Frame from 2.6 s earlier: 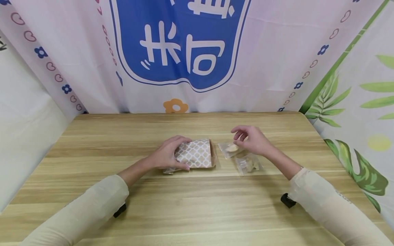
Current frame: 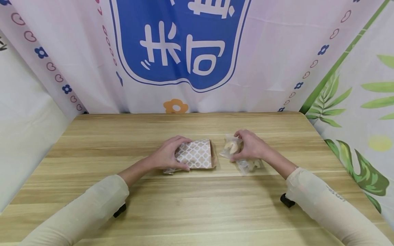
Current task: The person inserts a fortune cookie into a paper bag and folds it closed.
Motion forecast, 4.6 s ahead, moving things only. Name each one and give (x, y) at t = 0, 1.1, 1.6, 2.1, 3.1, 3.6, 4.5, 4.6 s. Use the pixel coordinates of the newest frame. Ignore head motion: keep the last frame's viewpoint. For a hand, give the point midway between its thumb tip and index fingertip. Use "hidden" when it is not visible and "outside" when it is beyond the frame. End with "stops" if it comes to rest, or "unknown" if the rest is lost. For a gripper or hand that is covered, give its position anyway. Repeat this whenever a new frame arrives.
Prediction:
fortune cookie in clear wrapper: (232, 147) (232, 147) (232, 147) (232, 147) (229, 146) (226, 144) (219, 150) (219, 150)
right hand: (227, 148) (226, 148) (226, 148) (227, 148) (223, 146) (221, 145) (213, 150) (213, 150)

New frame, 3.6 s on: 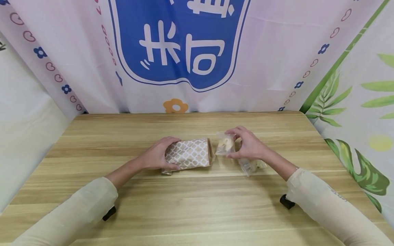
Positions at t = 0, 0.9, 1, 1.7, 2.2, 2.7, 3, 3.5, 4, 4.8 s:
fortune cookie in clear wrapper: (226, 144) (219, 149) (219, 149) (218, 149) (216, 151) (214, 150) (215, 150) (211, 151) (211, 151) hidden
right hand: (221, 145) (213, 150) (213, 150) (212, 149) (210, 151) (208, 149) (212, 148) (207, 149) (210, 150) (206, 151)

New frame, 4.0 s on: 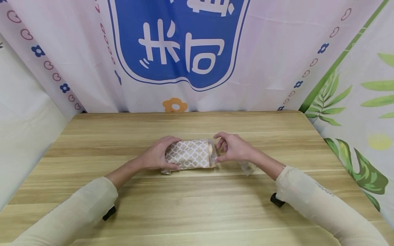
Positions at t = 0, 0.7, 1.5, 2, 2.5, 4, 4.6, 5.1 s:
right hand: (209, 150) (206, 150) (204, 152) (203, 150) (206, 148) (234, 155) (236, 150) (240, 149)

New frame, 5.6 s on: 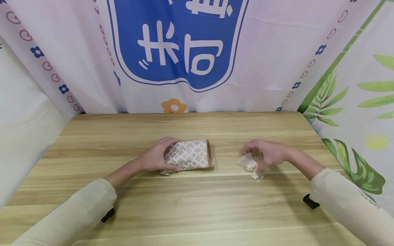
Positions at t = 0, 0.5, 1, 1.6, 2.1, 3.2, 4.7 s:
fortune cookie in clear wrapper: (252, 167) (247, 155) (243, 151) (243, 151) (242, 151) (238, 151) (220, 152)
right hand: (243, 162) (239, 152) (236, 148) (240, 151) (239, 151) (235, 151) (218, 151)

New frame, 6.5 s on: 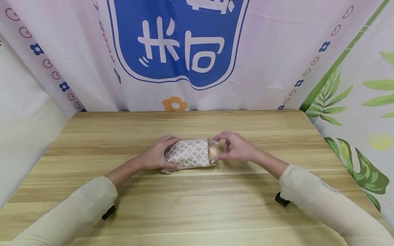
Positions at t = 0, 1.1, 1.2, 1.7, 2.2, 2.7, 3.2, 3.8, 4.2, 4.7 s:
patterned paper bag: (188, 154) (188, 155) (188, 155) (187, 154) (188, 155) (188, 154) (190, 158) (193, 158) (200, 157) (201, 158)

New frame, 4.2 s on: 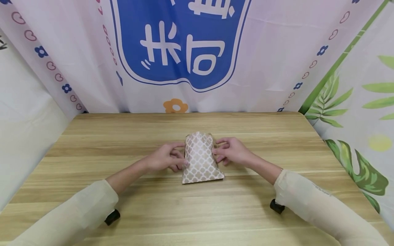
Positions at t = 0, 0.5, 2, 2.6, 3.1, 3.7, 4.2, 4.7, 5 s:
patterned paper bag: (201, 159) (201, 159) (201, 154) (202, 145) stops
left hand: (181, 152) (182, 145) (186, 134) (188, 134) (190, 137) (190, 139) stops
right hand: (209, 147) (205, 144) (209, 132) (210, 129) (210, 132) (209, 135) (208, 138) stops

